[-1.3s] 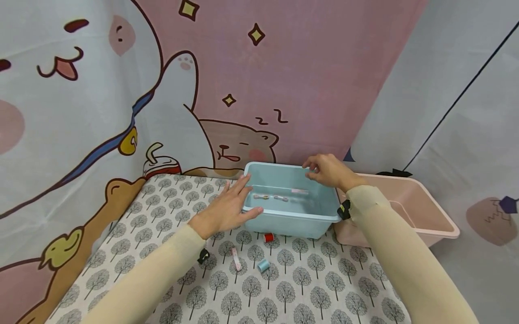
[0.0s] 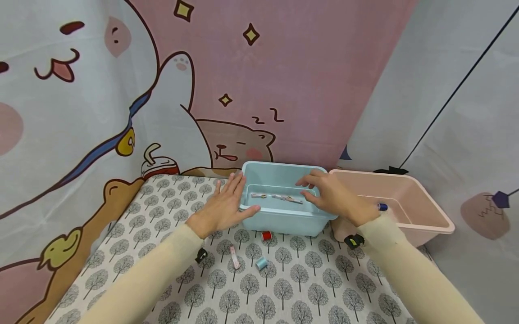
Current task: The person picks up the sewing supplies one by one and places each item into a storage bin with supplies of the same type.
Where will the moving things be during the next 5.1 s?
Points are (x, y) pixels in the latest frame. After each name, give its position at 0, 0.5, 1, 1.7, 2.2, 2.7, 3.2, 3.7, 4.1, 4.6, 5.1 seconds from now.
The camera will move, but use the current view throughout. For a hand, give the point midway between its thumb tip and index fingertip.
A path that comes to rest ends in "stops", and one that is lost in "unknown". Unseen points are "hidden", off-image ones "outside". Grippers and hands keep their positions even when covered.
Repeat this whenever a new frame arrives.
right hand: (305, 190) (299, 205) (297, 214) (289, 230) (280, 241) (273, 250) (266, 264) (262, 270) (263, 268) (265, 267) (269, 263)

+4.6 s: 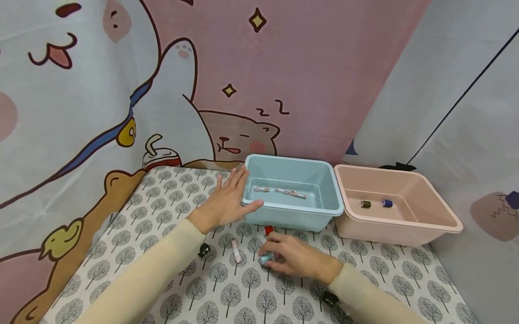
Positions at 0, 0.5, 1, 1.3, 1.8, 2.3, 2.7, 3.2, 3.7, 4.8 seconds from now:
light blue thread spool: (266, 258) (270, 254) (277, 248) (281, 244) (289, 232) (299, 221) (305, 214) (312, 207) (320, 198) (346, 176)
right hand: (268, 263) (272, 259) (278, 253) (282, 249) (292, 237) (303, 225) (309, 218) (316, 211) (323, 201) (350, 177)

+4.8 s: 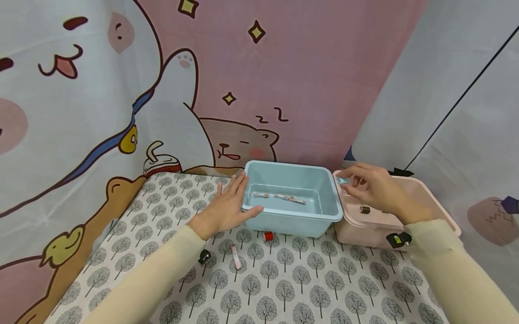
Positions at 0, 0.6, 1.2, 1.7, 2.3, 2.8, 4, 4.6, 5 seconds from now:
light blue thread spool: (344, 181) (354, 176) (359, 178) (360, 179) (353, 208) stops
right hand: (348, 183) (358, 180) (362, 180) (364, 182) (367, 184) (363, 183) (345, 192) (331, 206) (319, 218)

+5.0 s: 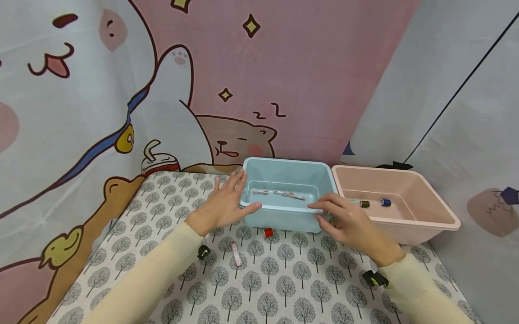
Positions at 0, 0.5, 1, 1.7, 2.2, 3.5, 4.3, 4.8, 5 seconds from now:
red thread spool: (268, 232) (268, 232) (268, 232) (267, 236) (267, 239) (276, 247) (290, 238) (298, 227) (302, 221)
right hand: (318, 214) (301, 232) (284, 240) (272, 242) (272, 244) (278, 251) (292, 241) (300, 231) (304, 226)

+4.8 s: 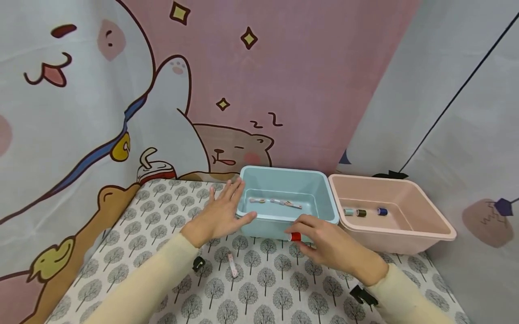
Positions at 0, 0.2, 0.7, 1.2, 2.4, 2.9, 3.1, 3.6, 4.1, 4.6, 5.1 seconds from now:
red thread spool: (295, 237) (299, 231) (316, 213) (334, 200) (353, 189) (348, 209) (346, 216) stops
right hand: (297, 240) (301, 235) (319, 216) (336, 203) (358, 191) (357, 191) (357, 191) (354, 193) (340, 202) (322, 220) (301, 241)

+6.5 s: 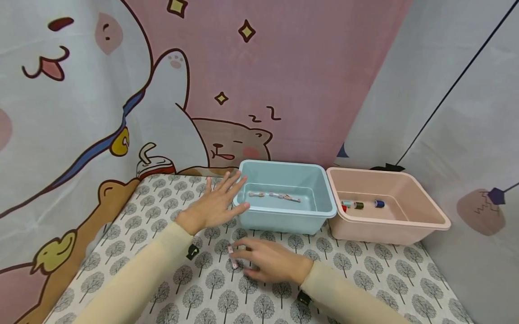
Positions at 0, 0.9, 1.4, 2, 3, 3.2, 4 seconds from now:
small pink-and-white sewing clip: (233, 257) (237, 267) (235, 269) (236, 270) (248, 259) (251, 252) (269, 226)
right hand: (242, 265) (243, 267) (243, 271) (246, 272) (258, 260) (262, 255) (279, 230)

